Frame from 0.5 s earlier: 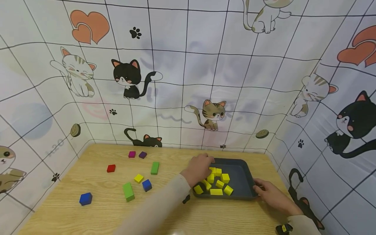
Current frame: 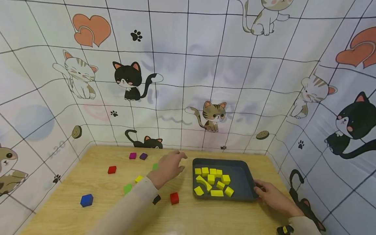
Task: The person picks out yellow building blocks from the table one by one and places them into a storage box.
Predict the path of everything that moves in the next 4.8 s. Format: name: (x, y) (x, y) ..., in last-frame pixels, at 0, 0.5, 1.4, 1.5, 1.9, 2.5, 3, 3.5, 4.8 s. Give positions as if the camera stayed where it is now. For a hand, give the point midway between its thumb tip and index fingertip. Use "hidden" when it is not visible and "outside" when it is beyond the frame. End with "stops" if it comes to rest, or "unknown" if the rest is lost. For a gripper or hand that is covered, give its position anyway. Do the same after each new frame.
small yellow block: (139, 179) (139, 179) (141, 178) (141, 178) (141, 178) (141, 176) (156, 169) (180, 169) (242, 189)
left hand: (188, 163) (158, 167) (146, 180) (146, 180) (145, 180) (147, 178) (161, 170) (186, 171) (244, 189)

